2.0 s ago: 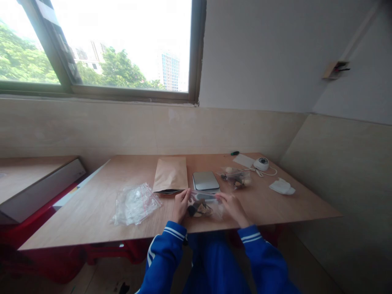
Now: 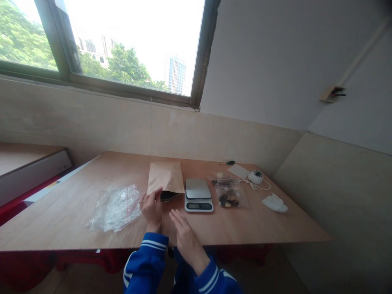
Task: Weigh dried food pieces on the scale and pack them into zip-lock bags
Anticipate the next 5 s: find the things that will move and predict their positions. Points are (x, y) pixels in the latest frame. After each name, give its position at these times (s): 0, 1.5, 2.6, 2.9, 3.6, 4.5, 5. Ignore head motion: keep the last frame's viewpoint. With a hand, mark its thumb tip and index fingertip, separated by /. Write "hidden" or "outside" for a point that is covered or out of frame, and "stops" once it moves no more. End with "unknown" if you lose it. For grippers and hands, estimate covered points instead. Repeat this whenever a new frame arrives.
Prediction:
handful of pale and dark dried food pieces: hidden hidden (174, 206) (198, 198) (203, 189) stops

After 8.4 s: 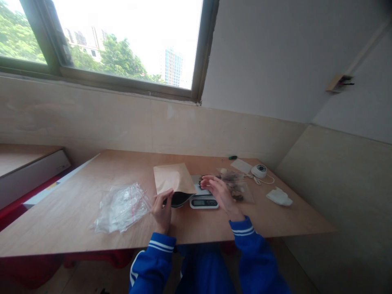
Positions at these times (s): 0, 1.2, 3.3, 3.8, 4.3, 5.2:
tan dried food slice: hidden hidden hidden (179, 212) (197, 179) (196, 178)
left hand: (171, 195)/(172, 191) (170, 195)/(170, 191) (165, 194)/(165, 191) stops
right hand: (209, 181)/(202, 179) (169, 195)/(166, 194) (165, 198)/(162, 193) (184, 211)/(177, 206) (198, 178)/(196, 175) (170, 201)/(165, 195)

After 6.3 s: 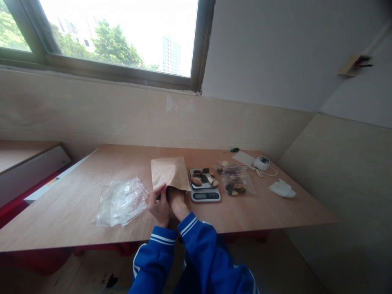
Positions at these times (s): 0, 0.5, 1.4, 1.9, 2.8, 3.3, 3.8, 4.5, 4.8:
clear zip-lock bag: hidden hidden hidden hidden hidden hidden (126, 197) (166, 190) (180, 196)
brown dried food chunk: hidden hidden (207, 189) (205, 181) stops
left hand: (164, 188)/(164, 185) (166, 188)/(166, 185) (166, 187)/(167, 185) (167, 187)/(167, 185) (163, 185)/(162, 183) (160, 194)/(163, 186) (146, 196)/(143, 198) (175, 208)/(174, 205) (189, 213)/(188, 211)
right hand: (164, 189)/(163, 182) (167, 187)/(163, 181) (206, 193)/(208, 188) (206, 183)/(204, 178) (227, 194)/(221, 191) (226, 194)/(220, 193) (226, 195)/(220, 193) (194, 210)/(190, 202) (194, 208)/(190, 207)

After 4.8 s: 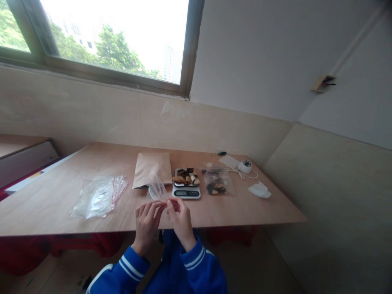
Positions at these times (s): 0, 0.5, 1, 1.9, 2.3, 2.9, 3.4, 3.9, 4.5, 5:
clear zip-lock bag: (157, 190) (165, 186) (173, 184) (168, 184) stops
handful of pale and dark dried food pieces: (192, 179) (192, 179) (192, 179) (170, 190) hidden hidden hidden hidden hidden hidden
left hand: (164, 207)/(164, 205) (152, 201)/(152, 202) (165, 194)/(164, 192) (162, 191)/(161, 189) stops
right hand: (169, 201)/(166, 201) (181, 195)/(179, 199) (197, 183)/(196, 175) (177, 183)/(175, 176) (200, 175)/(197, 171) (203, 171)/(201, 170) (187, 169)/(184, 162) (185, 171)/(182, 170) (182, 161)/(183, 161) (187, 168)/(183, 167)

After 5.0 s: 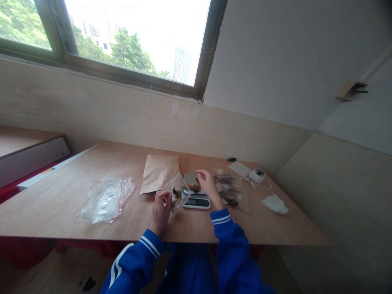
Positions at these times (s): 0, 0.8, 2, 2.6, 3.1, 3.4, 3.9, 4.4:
clear zip-lock bag: (178, 192) (178, 192) (177, 193) (178, 192) (179, 193) (178, 193) (179, 204) (183, 210)
left hand: (170, 196)/(170, 195) (170, 196)/(170, 195) (170, 196)/(169, 195) (170, 196)/(169, 195) (170, 196)/(169, 195) (169, 195)/(169, 194) (168, 199)/(169, 201) (175, 201)/(180, 198)
right hand: (199, 174)/(194, 173) (196, 189)/(196, 183) (186, 184)/(184, 176) (192, 177)/(188, 174) (192, 184)/(192, 185) (192, 177)/(191, 178) (193, 190)/(188, 184) (202, 200)/(199, 198)

